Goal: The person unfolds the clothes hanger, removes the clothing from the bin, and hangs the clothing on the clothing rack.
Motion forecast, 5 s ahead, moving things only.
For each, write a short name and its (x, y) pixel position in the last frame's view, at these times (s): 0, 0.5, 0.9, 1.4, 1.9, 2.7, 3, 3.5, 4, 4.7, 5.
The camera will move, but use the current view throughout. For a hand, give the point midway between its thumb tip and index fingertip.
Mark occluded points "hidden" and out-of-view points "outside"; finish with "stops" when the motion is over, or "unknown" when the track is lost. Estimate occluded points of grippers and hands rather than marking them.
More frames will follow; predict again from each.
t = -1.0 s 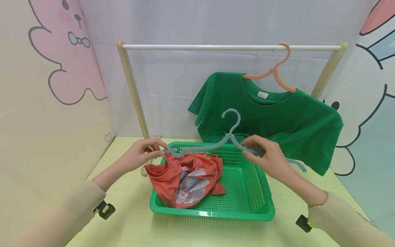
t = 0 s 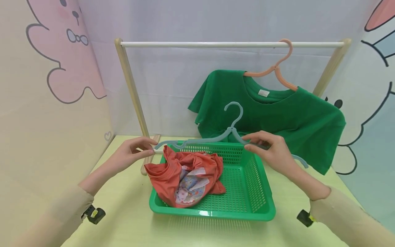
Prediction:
blue plastic clothes hanger: (231, 130) (234, 128) (235, 128) (237, 128) (241, 126) (245, 123) (244, 124) (233, 132) (236, 128) (229, 129) (221, 131)
left hand: (154, 149) (150, 166) (148, 168) (149, 167) (149, 144) (159, 134) (150, 138) (150, 143) (150, 146) (154, 148) (162, 147)
right hand: (244, 144) (246, 142) (248, 142) (249, 142) (253, 140) (257, 138) (254, 139) (246, 144) (248, 141) (242, 142) (234, 143)

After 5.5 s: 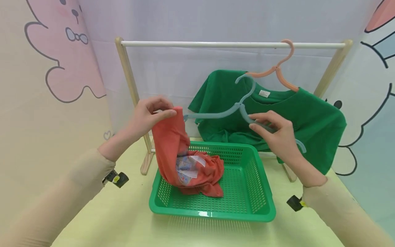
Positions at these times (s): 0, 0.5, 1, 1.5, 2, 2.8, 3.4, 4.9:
blue plastic clothes hanger: (239, 105) (242, 102) (233, 106) (231, 106) (223, 108) (213, 86) (210, 86) (186, 100)
coral red printed T-shirt: (184, 161) (183, 158) (181, 161) (181, 161) (181, 162) (175, 153) (174, 154) (171, 159)
left hand: (174, 113) (184, 104) (183, 117) (187, 117) (193, 120) (182, 102) (178, 104) (161, 119)
right hand: (250, 123) (253, 119) (245, 122) (242, 123) (234, 123) (231, 126) (209, 132) (195, 149)

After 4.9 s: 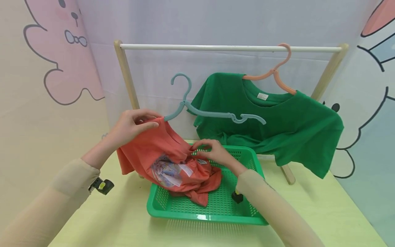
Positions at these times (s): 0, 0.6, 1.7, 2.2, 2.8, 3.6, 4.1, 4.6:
blue plastic clothes hanger: (185, 103) (178, 100) (184, 100) (187, 103) (181, 106) (177, 103) (172, 103) (172, 107)
coral red printed T-shirt: (169, 161) (169, 161) (184, 155) stops
left hand: (159, 121) (154, 119) (159, 118) (162, 120) (170, 118) (168, 114) (164, 114) (163, 118)
right hand: (193, 152) (199, 148) (237, 121) (237, 120) (231, 123) (231, 127) (236, 126) (243, 129)

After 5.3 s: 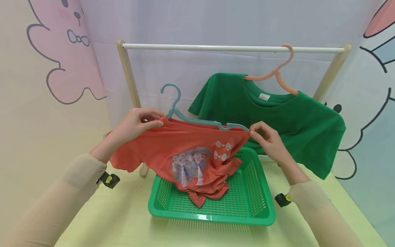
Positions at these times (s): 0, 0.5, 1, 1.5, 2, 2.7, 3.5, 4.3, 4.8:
blue plastic clothes hanger: (174, 110) (176, 113) (182, 110) (189, 101) (194, 98) (193, 100) (199, 101) (204, 103) (218, 99)
coral red printed T-shirt: (186, 156) (188, 156) (196, 151) (205, 144) (204, 147) (204, 149) (207, 151) (208, 152) (212, 152)
left hand: (164, 121) (166, 123) (172, 120) (178, 111) (182, 108) (183, 109) (187, 111) (191, 114) (169, 113)
right hand: (250, 133) (251, 127) (253, 105) (245, 84) (233, 95) (232, 103) (233, 119) (235, 118) (248, 115)

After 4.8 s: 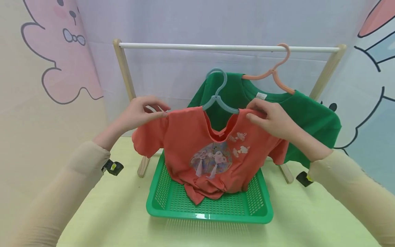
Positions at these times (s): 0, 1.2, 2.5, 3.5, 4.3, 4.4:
left hand: (167, 112) (171, 113) (176, 116) (124, 81) (129, 87) (129, 87)

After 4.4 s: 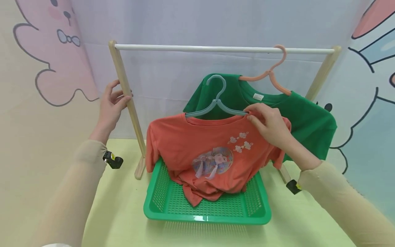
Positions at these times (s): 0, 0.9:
blue plastic clothes hanger: (217, 102) (213, 82)
coral red printed T-shirt: (211, 154) (212, 143)
right hand: (245, 114) (239, 94)

